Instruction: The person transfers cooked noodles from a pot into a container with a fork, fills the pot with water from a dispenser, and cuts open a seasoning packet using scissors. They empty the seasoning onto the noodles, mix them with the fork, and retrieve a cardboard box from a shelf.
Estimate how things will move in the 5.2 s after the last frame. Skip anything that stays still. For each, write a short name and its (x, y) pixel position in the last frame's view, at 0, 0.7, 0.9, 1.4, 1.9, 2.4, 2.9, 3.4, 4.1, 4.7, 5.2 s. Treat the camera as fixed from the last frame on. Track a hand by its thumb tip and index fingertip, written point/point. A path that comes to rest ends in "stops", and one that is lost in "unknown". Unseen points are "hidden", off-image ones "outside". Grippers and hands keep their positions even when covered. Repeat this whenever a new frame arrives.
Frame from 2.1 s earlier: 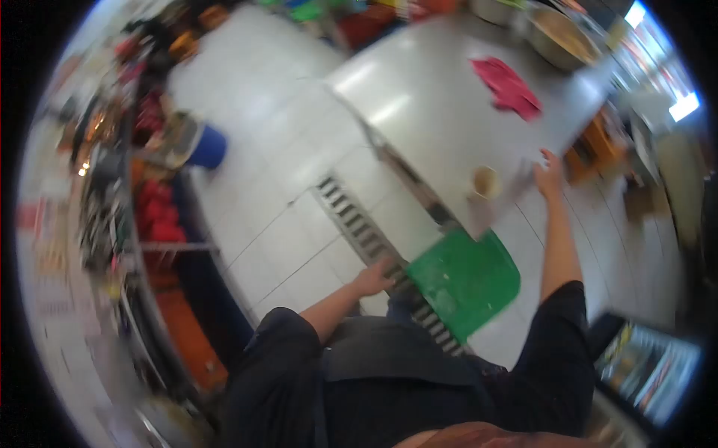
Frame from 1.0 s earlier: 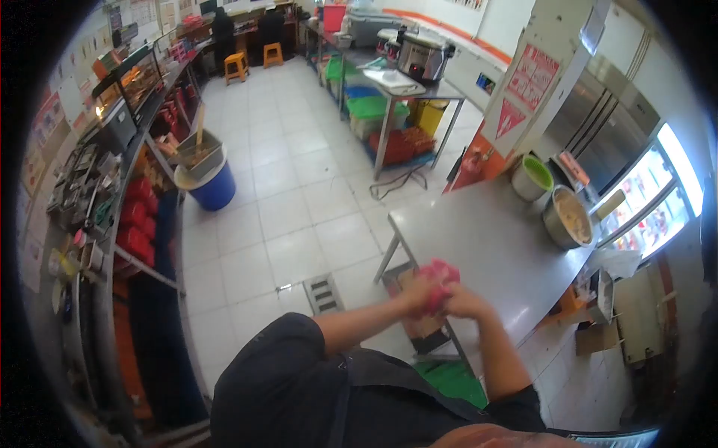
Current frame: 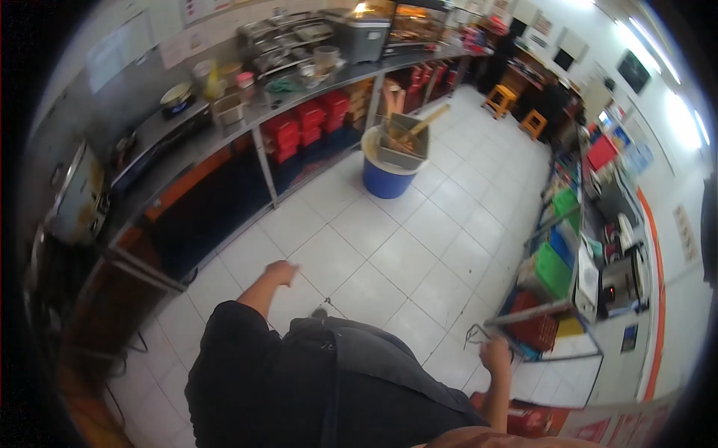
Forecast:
square steel container of noodles: (228, 110) (228, 110) (228, 110) (228, 110) (228, 110) (229, 107) (233, 103) (232, 101) (285, 97) (401, 128) (471, 138)
metal fork: hidden (252, 109) (252, 109) (252, 109) (254, 113) (245, 81) (238, 97) (243, 92) (299, 84) (403, 125) (476, 137)
left hand: (295, 286)/(288, 283) (250, 251)/(251, 262) (241, 238)/(246, 248) (212, 183)/(214, 185) (211, 114)/(213, 119) (218, 109)/(216, 114) (221, 104)/(220, 110) (223, 101)/(225, 102) (275, 93)/(279, 94) (391, 118)/(394, 120) (466, 127)/(467, 130)
right hand: (480, 350)/(485, 348) (368, 193)/(368, 184) (325, 145)/(324, 141) (257, 111)/(262, 108) (258, 112)/(262, 112) (253, 74)/(253, 76) (242, 93)/(240, 96) (247, 91)/(247, 92) (306, 85)/(305, 88) (410, 124)/(409, 129) (483, 139)/(482, 142)

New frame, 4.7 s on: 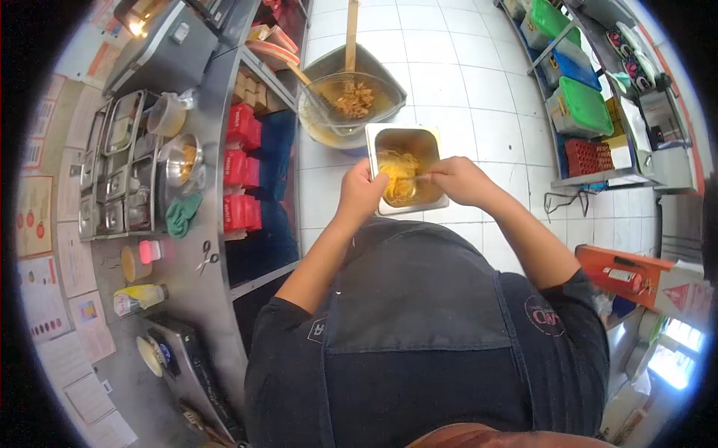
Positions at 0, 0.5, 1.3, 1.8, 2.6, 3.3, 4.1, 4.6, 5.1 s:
square steel container of noodles: (407, 168) (480, 61) outside outside outside outside outside outside outside
metal fork: (417, 177) (497, 67) outside outside outside outside outside outside outside
left hand: (384, 175)/(389, 169) (464, 52)/(467, 53) outside outside outside outside outside outside outside
right hand: (436, 175)/(435, 179) (514, 70)/(510, 72) outside outside outside outside outside outside outside

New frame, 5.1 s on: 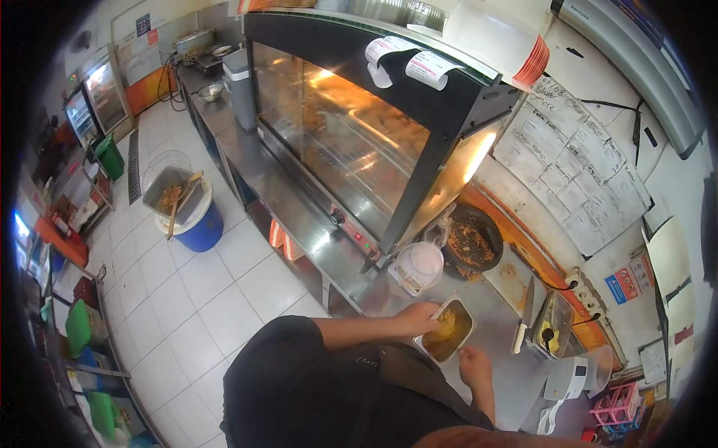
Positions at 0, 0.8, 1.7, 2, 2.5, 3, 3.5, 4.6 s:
square steel container of noodles: (445, 330) (416, 324) (433, 307) (439, 302) (441, 309) (445, 313) (453, 316) (445, 312)
metal fork: (454, 345) (428, 330) (429, 322) (429, 320) (453, 329) (447, 355) (452, 358) (450, 326)
left hand: (437, 327)/(436, 323) (409, 313)/(409, 309) (423, 295)/(426, 293) (428, 293)/(430, 293) (431, 295)/(429, 297) (436, 297)/(437, 300) (442, 303)/(446, 306) (434, 298)/(438, 300)
right hand: (460, 352)/(460, 351) (433, 343)/(434, 341) (448, 334)/(447, 334) (438, 332)/(435, 333) (450, 354)/(454, 345) (447, 387)/(452, 372) (464, 380)/(457, 382) (460, 337)/(452, 338)

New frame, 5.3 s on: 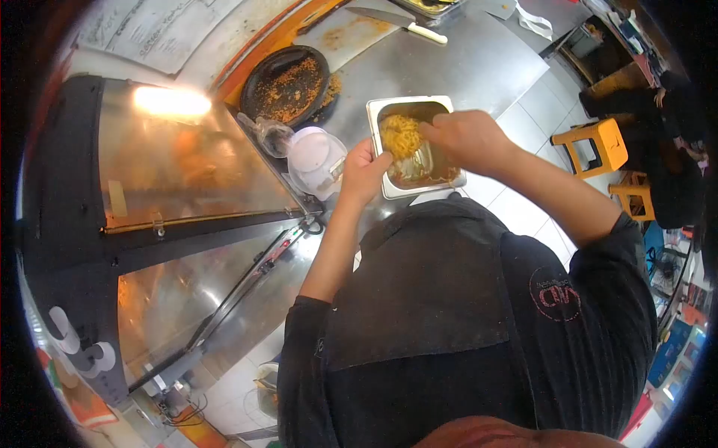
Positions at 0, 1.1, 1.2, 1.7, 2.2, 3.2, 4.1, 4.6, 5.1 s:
square steel container of noodles: (416, 146) (383, 146) (383, 146) (385, 153) (389, 157) (393, 156) (361, 165) (365, 172) (365, 165)
metal fork: (420, 131) (445, 157) (443, 156) (419, 142) (420, 130) (426, 151) (388, 151) (388, 153) (402, 139)
left hand: (386, 155)/(391, 147) (366, 158)/(357, 169) (364, 159)/(355, 170) (362, 166)/(360, 172) (364, 171)/(366, 173) (369, 175)/(367, 165) (342, 185)/(341, 183) (343, 188)/(342, 187) (345, 183)/(343, 181)
right hand: (444, 147)/(439, 140) (476, 144)/(473, 142) (473, 143)/(471, 141) (452, 144)/(452, 143) (435, 140)/(433, 140) (424, 162)/(421, 161) (400, 176)/(398, 175) (397, 176)/(393, 172) (422, 163)/(412, 158)

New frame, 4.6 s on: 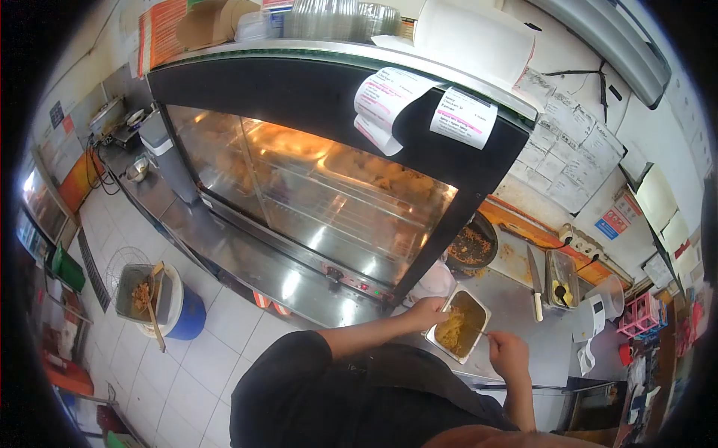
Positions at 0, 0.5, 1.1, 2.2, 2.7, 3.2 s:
square steel container of noodles: (459, 324) (463, 321) (481, 322) (501, 317) stops
metal fork: (476, 330) (488, 333) (508, 364) (505, 324) hidden hidden
left hand: (448, 316)/(446, 314) (450, 316)/(448, 313) (467, 315)/(469, 315) (484, 358)/(477, 360) (542, 374)/(535, 375) (664, 330)/(670, 326)
right hand: (490, 340)/(488, 338) (501, 348)/(500, 342) (533, 381)/(532, 371) outside (554, 433)/(552, 434) outside

